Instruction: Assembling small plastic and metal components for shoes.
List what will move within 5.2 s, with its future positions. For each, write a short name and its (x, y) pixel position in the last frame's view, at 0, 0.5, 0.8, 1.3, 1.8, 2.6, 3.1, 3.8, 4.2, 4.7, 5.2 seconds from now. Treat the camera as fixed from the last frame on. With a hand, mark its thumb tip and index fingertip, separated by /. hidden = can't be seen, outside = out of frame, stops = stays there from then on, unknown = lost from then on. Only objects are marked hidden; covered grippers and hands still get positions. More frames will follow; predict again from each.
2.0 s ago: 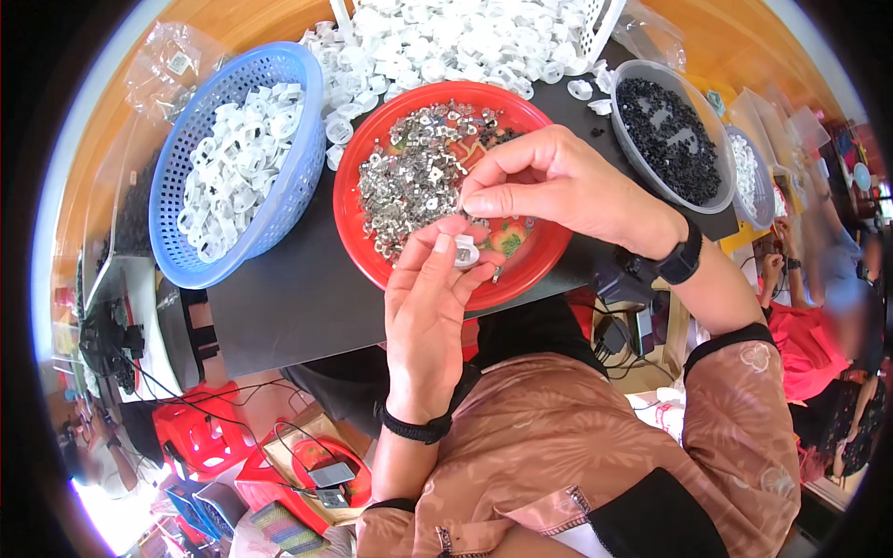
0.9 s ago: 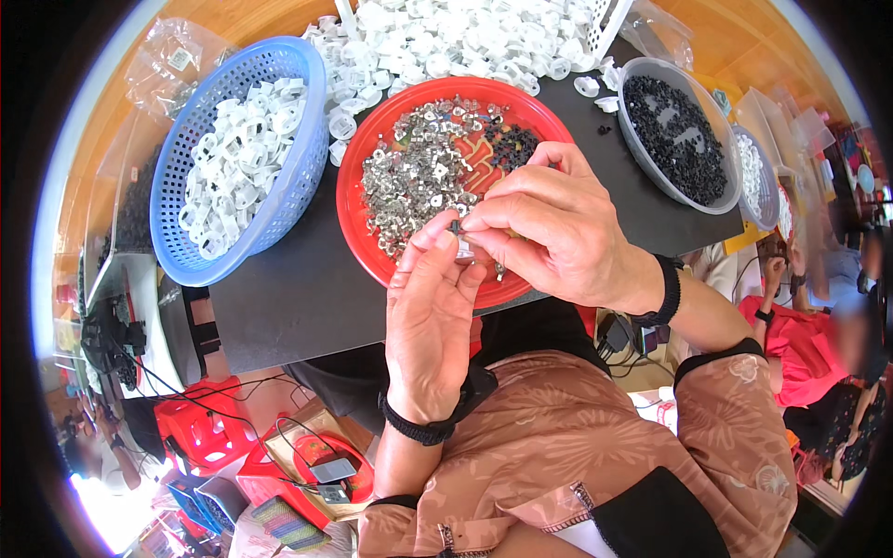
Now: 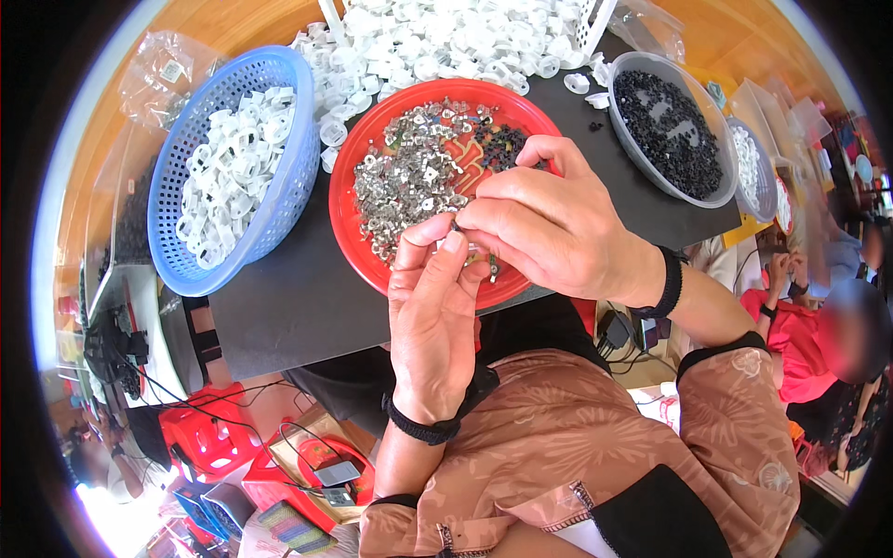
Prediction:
white round plastic housing: (474, 248) (473, 245) (471, 245) (467, 249) (462, 225) (450, 229) (442, 227) hidden hidden hidden hidden
white round plastic housing: hidden hidden hidden hidden hidden hidden hidden hidden hidden (400, 93) (401, 243)
left hand: (446, 241)/(441, 215) (447, 237)/(443, 221) (444, 234)/(457, 223) (443, 235)/(458, 226) (432, 231)/(454, 195) (444, 250)/(447, 218) (435, 246)/(440, 213) (382, 240)/(405, 235) (412, 244)/(430, 244) (394, 240)/(399, 211) (373, 251)/(379, 239)
right hand: (482, 233)/(477, 221) (488, 235)/(473, 221) (491, 227)/(486, 214) (490, 234)/(481, 224) (482, 233)/(499, 221) (477, 254)/(480, 233) (467, 243)/(463, 227) (522, 117)/(523, 116) (431, 62)/(426, 49) (418, 79)/(416, 77) (463, 171)/(463, 166)

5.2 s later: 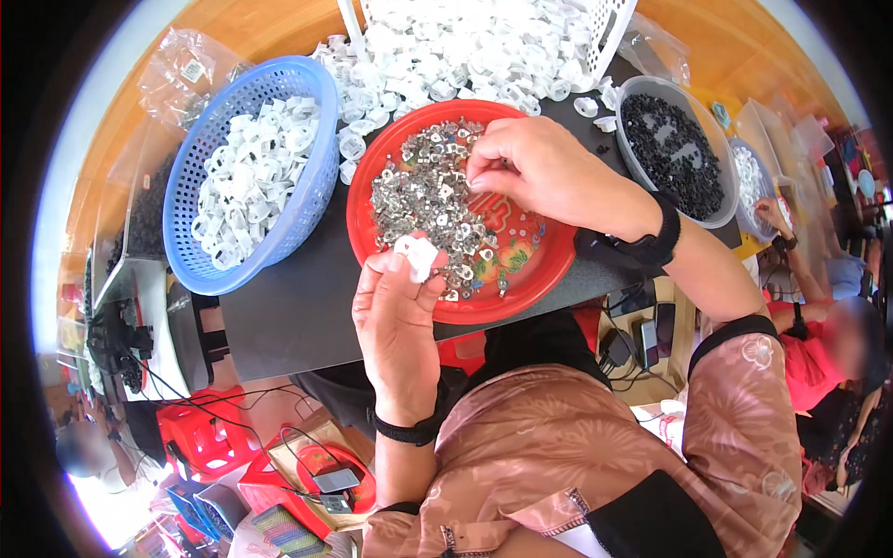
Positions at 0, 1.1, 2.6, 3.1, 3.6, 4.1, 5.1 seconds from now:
white round plastic housing: (416, 257) (430, 268) (426, 273) (447, 242) (449, 241) (453, 244) (420, 258)
small metal clip: hidden (466, 229) (455, 245) (449, 237) (449, 239) (456, 244) hidden
left hand: (388, 263)/(395, 251) (450, 243)/(449, 233) (428, 249)/(437, 235) (412, 243)/(438, 202) (434, 246)/(440, 202) (423, 253)/(435, 217) (419, 274)/(410, 244)
right hand: (476, 190)/(476, 185) (469, 223)/(481, 245) (474, 243)/(477, 231) (477, 230)/(480, 222) (478, 256)/(466, 244) (464, 269)/(447, 236) (450, 277)/(440, 245)

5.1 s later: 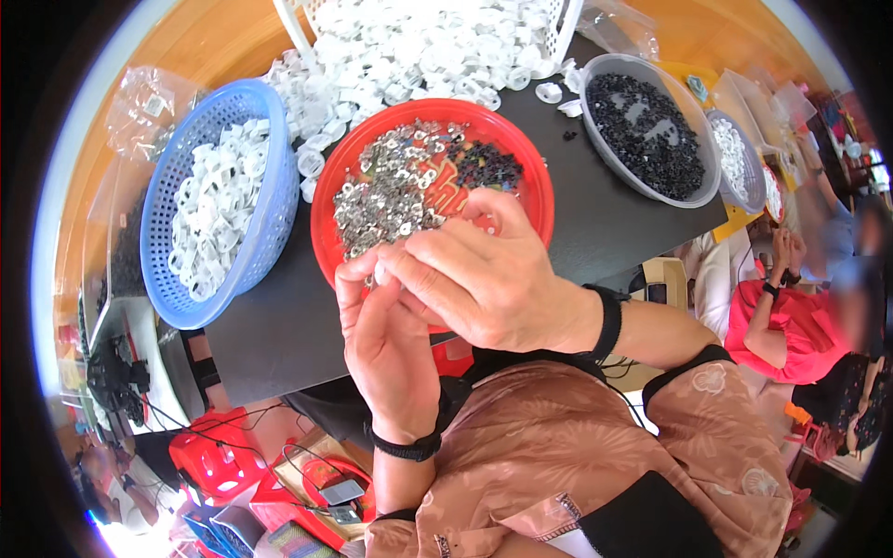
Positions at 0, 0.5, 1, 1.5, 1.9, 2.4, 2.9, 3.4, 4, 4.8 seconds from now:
white round plastic housing: (382, 271) (390, 266) (399, 263) (395, 254) (395, 257) (388, 259) (406, 260) (407, 259) (418, 260) (405, 292)
small metal clip: hidden hidden hidden (397, 255) (395, 255) (390, 258) (406, 262) (409, 259) (419, 260) hidden
left hand: (384, 287)/(371, 257) (386, 275)/(384, 249) (376, 273)/(380, 243) (375, 276)/(371, 243) (390, 281)/(373, 239) (395, 283)/(366, 245) (387, 282)/(379, 238) (386, 274)/(382, 235) (390, 272)/(396, 228) (412, 255)/(429, 250)
right hand: (416, 287)/(399, 256) (416, 280)/(400, 247) (417, 276)/(393, 244) (419, 265)/(417, 250) (417, 273)/(422, 261) (411, 282)/(419, 262) (415, 262)/(426, 244) (498, 124)/(504, 124) (476, 129)/(486, 129) (470, 248)/(441, 238)

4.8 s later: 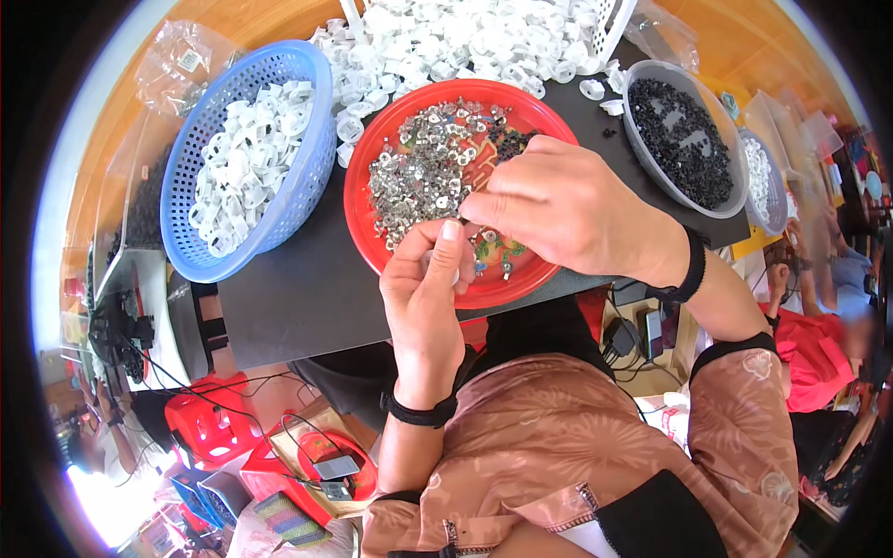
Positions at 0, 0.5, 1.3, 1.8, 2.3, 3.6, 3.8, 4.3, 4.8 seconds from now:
white round plastic housing: (435, 266) (431, 263) (427, 263) (440, 248) (457, 223) (451, 236) (453, 240) (455, 231) hidden
small metal clip: hidden hidden hidden (440, 250) (456, 226) hidden hidden hidden hidden
small black plastic insert: (462, 219) (463, 226) (469, 229) (469, 233) (465, 216) (453, 241) (454, 245) hidden hidden
left hand: (447, 229)/(463, 227) (451, 234)/(455, 228) (456, 234)/(459, 224) (405, 231)/(443, 192) (434, 230)/(443, 189) (425, 240)/(447, 199) (426, 239)/(453, 203) (437, 240)/(454, 200) (192, 170)/(254, 115)
right hand: (505, 229)/(478, 215) (487, 211)/(476, 199) (492, 238)/(492, 231) (490, 244)/(505, 231) (483, 225)/(497, 212) (471, 250)/(480, 238) (472, 253)/(473, 240) (479, 245)/(481, 233) (532, 126)/(528, 120)

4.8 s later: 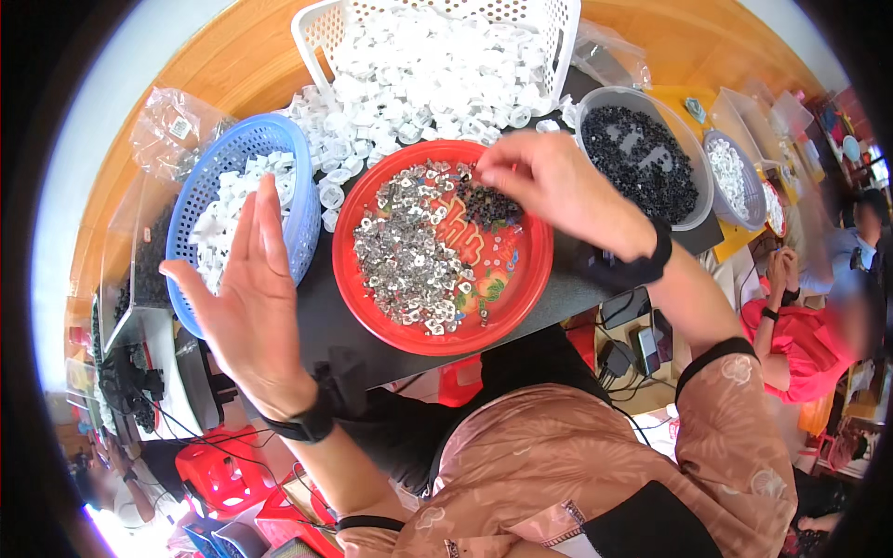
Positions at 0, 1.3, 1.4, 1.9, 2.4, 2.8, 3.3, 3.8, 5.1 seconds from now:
white round plastic housing: hidden (437, 271) (436, 271) (400, 280) (406, 282) (445, 293) (436, 294) (434, 292) (434, 270)
left hand: (200, 238)/(248, 188) (407, 282)/(436, 246) (413, 288)/(432, 249) (395, 295)/(374, 257) (393, 298)/(389, 267) (434, 291)/(443, 273) (423, 288)/(434, 270) (423, 280)/(431, 265) (436, 287)/(412, 251)
right hand: (493, 176)/(490, 170) (481, 262)/(447, 262) (474, 267)/(442, 257) (487, 240)/(482, 228) (480, 270)/(473, 267) (462, 273)/(453, 270) (458, 279)/(448, 278) (460, 270)/(455, 262) (460, 283)/(452, 276)

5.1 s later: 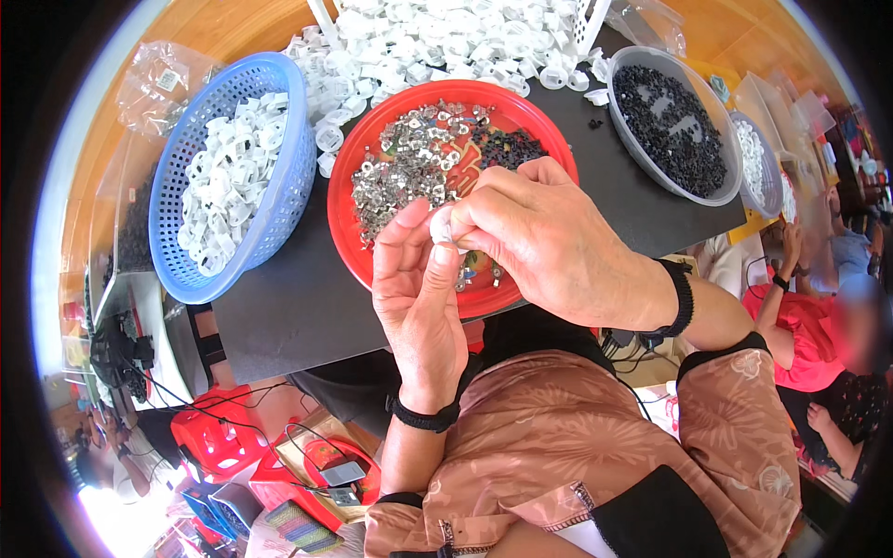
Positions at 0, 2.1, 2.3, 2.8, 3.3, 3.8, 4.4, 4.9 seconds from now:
left hand: (445, 245)/(419, 202) (416, 242)/(428, 207) (407, 239)/(412, 196) (410, 237)/(408, 207) (407, 247)/(406, 201) (431, 250)/(411, 197) (444, 268)/(410, 223) (441, 270)/(405, 228)
right hand: (473, 241)/(466, 233) (464, 257)/(450, 208) (457, 247)/(443, 213) (453, 252)/(434, 208) (453, 246)/(437, 197) (463, 234)/(470, 220) (454, 259)/(462, 240) (457, 257)/(470, 245)

